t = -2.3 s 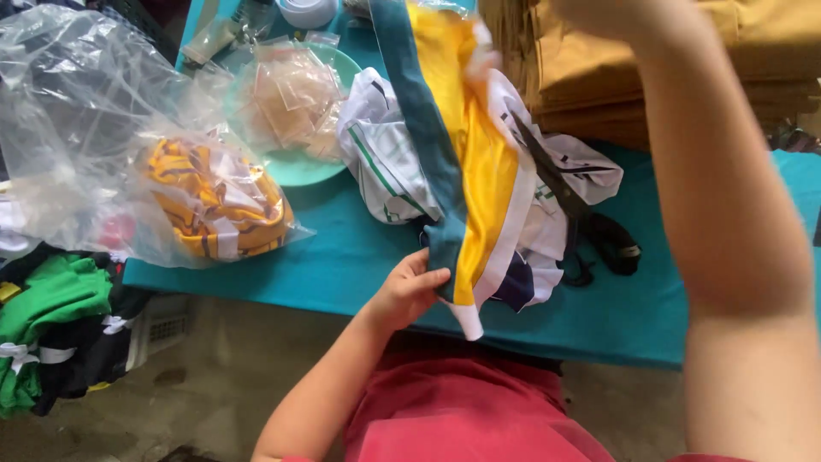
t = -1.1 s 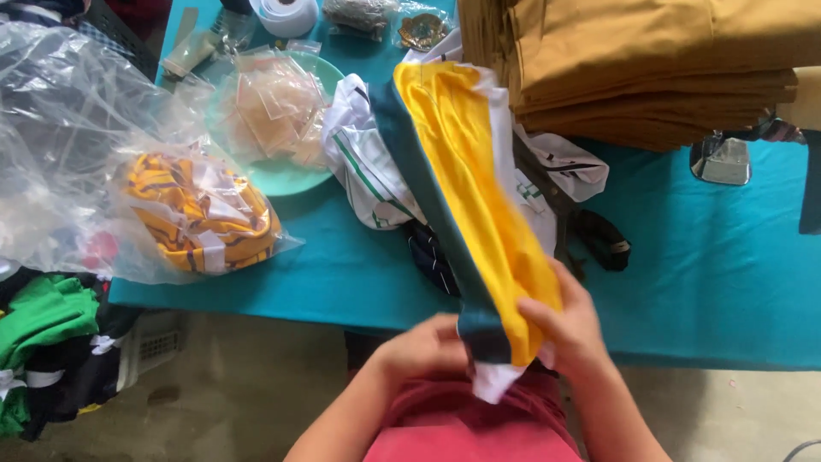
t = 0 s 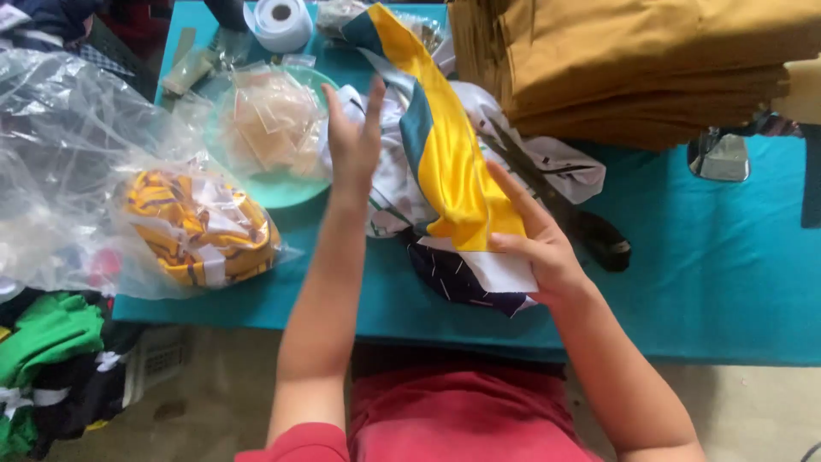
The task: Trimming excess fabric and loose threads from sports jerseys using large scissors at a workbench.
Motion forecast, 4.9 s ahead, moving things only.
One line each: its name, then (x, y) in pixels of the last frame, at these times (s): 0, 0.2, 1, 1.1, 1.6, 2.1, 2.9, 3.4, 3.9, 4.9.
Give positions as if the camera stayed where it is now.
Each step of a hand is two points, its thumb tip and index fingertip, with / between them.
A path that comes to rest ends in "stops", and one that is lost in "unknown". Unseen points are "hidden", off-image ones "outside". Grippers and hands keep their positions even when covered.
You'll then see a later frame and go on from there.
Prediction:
yellow and teal jersey panel with white border: (452, 154) (438, 161) (409, 79) (404, 75) (420, 128) (446, 143) (443, 141) stops
large black scissors: (571, 216) (571, 216) (571, 216) (571, 216) (571, 216) (571, 216) (582, 244) (638, 288) (481, 335) (496, 325)
left hand: (383, 95)/(321, 86) (425, 204)/(429, 222) (374, 86)/(369, 75) (374, 77)/(368, 59) (375, 183)/(378, 167) (437, 249)/(440, 227) (431, 268)/(445, 249) (438, 268)/(443, 239) (490, 270)/(482, 195) (522, 261)/(519, 228)
right hand: (492, 239)/(495, 162) (486, 255)/(481, 188) (515, 116)/(506, 114) (530, 97)/(523, 98) (510, 143)/(495, 134) (565, 189)/(570, 160) (592, 255)/(599, 220) (627, 330)/(624, 328) (488, 357)/(487, 358) (500, 406)/(454, 319)

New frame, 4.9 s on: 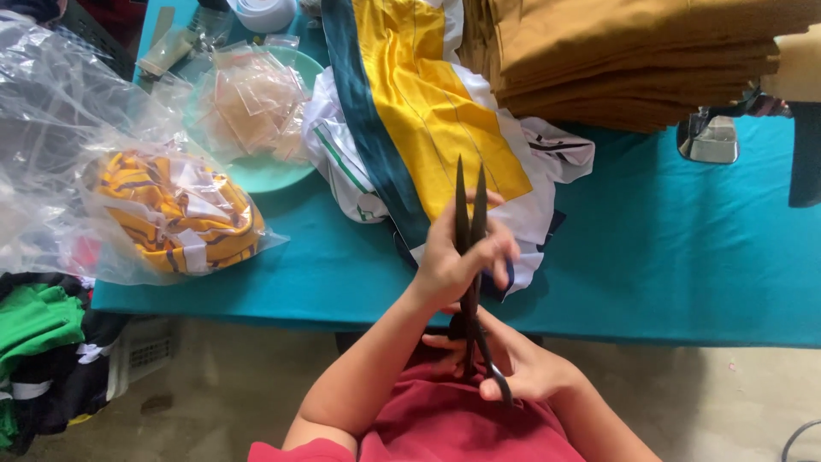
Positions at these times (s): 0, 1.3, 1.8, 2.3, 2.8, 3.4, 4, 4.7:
yellow and teal jersey panel with white border: (421, 113) (417, 126) (433, 139) (438, 151) (436, 161) (442, 174) (439, 154) (455, 133)
large black scissors: (470, 289) (515, 186) (576, 198) (597, 316) (539, 327) (533, 309) (541, 290) (568, 257)
left hand: (505, 238)/(503, 206) (397, 218)/(399, 234) (440, 239)/(438, 234) (443, 237)/(439, 236) (444, 240)/(440, 236) (446, 242)/(442, 235) (446, 240)/(443, 235) (456, 230)/(448, 250)
right hand: (483, 384)/(439, 301) (511, 205)/(550, 184) (558, 200)/(592, 168) (544, 276)/(583, 237) (531, 289)/(522, 248) (529, 283)/(528, 245) (521, 283)/(528, 244) (518, 299)/(525, 248)

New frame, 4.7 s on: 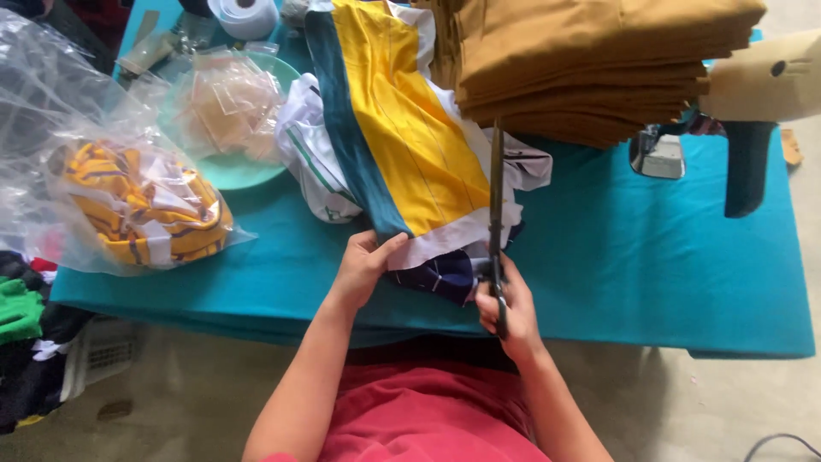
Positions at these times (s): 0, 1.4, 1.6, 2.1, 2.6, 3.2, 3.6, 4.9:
yellow and teal jersey panel with white border: (404, 128) (400, 117) (407, 113) (418, 118) (397, 121) (404, 130) (413, 137) (390, 117)
large black scissors: (495, 237) (539, 141) (494, 174) (418, 176) (469, 212) (470, 275) (479, 281) (443, 312)
left hand: (415, 226)/(407, 246) (396, 213)/(381, 161) (411, 199)/(406, 159) (396, 192)/(416, 180) (382, 207)/(364, 167) (405, 232)/(413, 215) (407, 228)/(418, 208) (389, 194)/(391, 153)
right hand: (476, 296)/(486, 249) (507, 206)/(544, 166) (461, 235)/(493, 195) (402, 243)/(425, 200) (443, 283)/(462, 230) (466, 340)/(462, 283) (479, 366)/(469, 298) (471, 392)/(441, 325)

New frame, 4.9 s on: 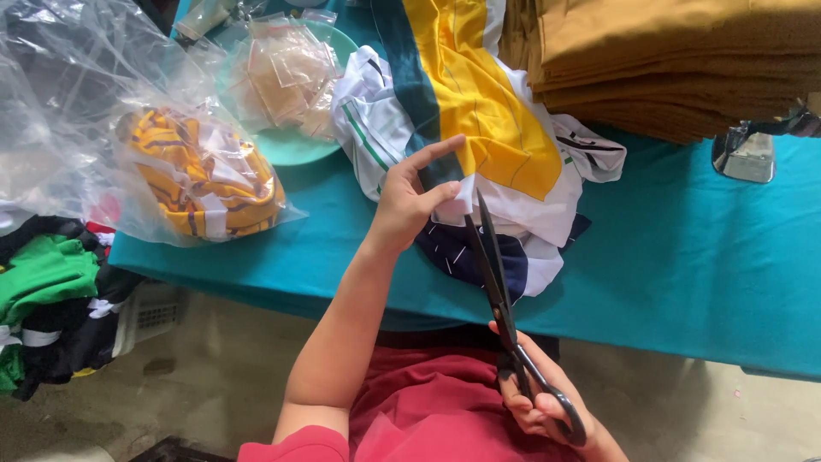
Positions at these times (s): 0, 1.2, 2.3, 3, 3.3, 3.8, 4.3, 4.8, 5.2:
yellow and teal jersey panel with white border: (468, 100) (473, 105) (475, 108) (472, 111) stops
large black scissors: (500, 311) (493, 312) (492, 315) (490, 305) stops
left hand: (457, 184)/(463, 140) (437, 185)/(463, 172) (465, 205)/(466, 157) (476, 234)/(474, 160) (476, 236)/(475, 160) (475, 240)/(475, 160) (480, 246)/(480, 164) (478, 239)/(481, 166) (473, 219)/(476, 176)
right hand: (533, 399)/(493, 323) (515, 398)/(487, 325) (509, 397)/(484, 324) (494, 388)/(477, 319) (484, 384)/(475, 319) (474, 378)/(478, 315) stops

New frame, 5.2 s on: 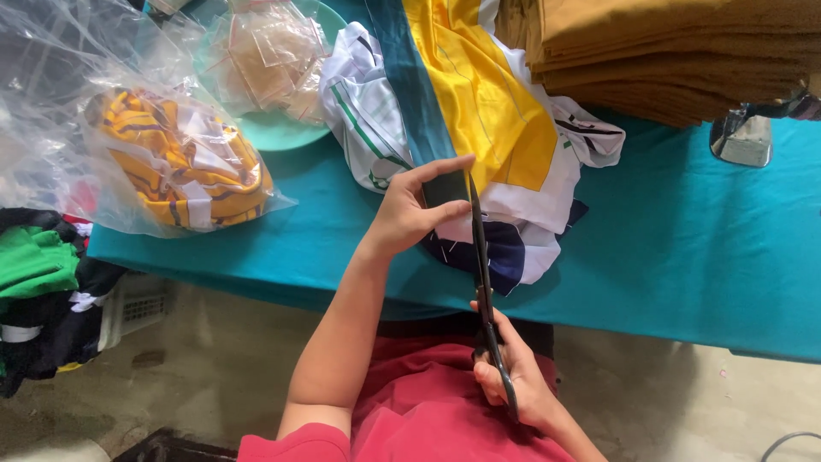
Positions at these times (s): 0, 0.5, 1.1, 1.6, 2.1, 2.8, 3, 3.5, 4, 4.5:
left hand: (470, 207)/(473, 161) (478, 229)/(475, 153) (480, 235)/(472, 146) (479, 236)/(472, 146) (460, 196)/(465, 149) (471, 217)/(468, 146) (473, 220)/(466, 140) (473, 224)/(462, 138) (474, 231)/(467, 142) (474, 232)/(466, 144)
right hand: (472, 364)/(473, 305) (478, 363)/(470, 300) (473, 360)/(470, 301) (467, 358)/(471, 301) (467, 358)/(469, 302) (488, 370)/(481, 293) (483, 368)/(476, 291) (480, 367)/(470, 292) (480, 365)/(468, 295) (472, 359)/(468, 297)

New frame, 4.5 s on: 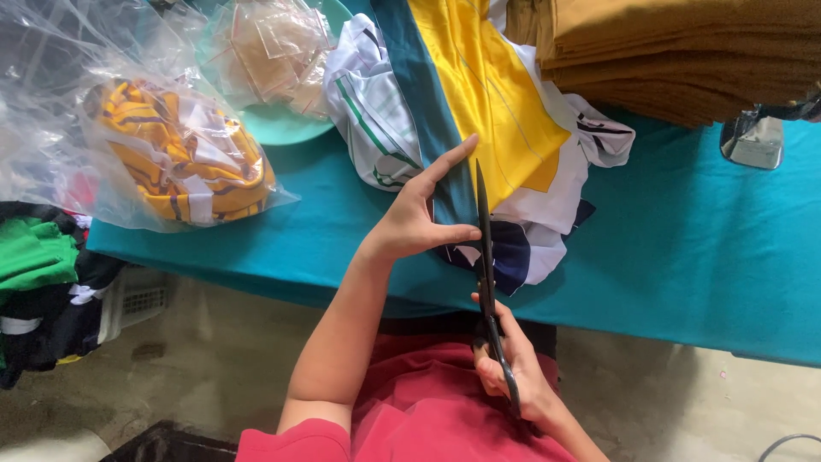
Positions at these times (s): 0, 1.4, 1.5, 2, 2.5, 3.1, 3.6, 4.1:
yellow and teal jersey panel with white border: (475, 98) (477, 103) (476, 105) (477, 107) (476, 107) (476, 112) stops
left hand: (481, 233)/(475, 142) (472, 217)/(470, 141) (475, 219)/(469, 134) (479, 224)/(467, 129) (481, 228)/(470, 132) (472, 213)/(470, 142) (475, 223)/(468, 140) (475, 219)/(468, 141)
right hand: (476, 360)/(472, 297) (476, 359)/(469, 292) (477, 357)/(470, 292) (471, 355)/(471, 295) (465, 352)/(471, 293) (471, 354)/(468, 293) (467, 349)/(470, 290) (464, 347)/(468, 289)

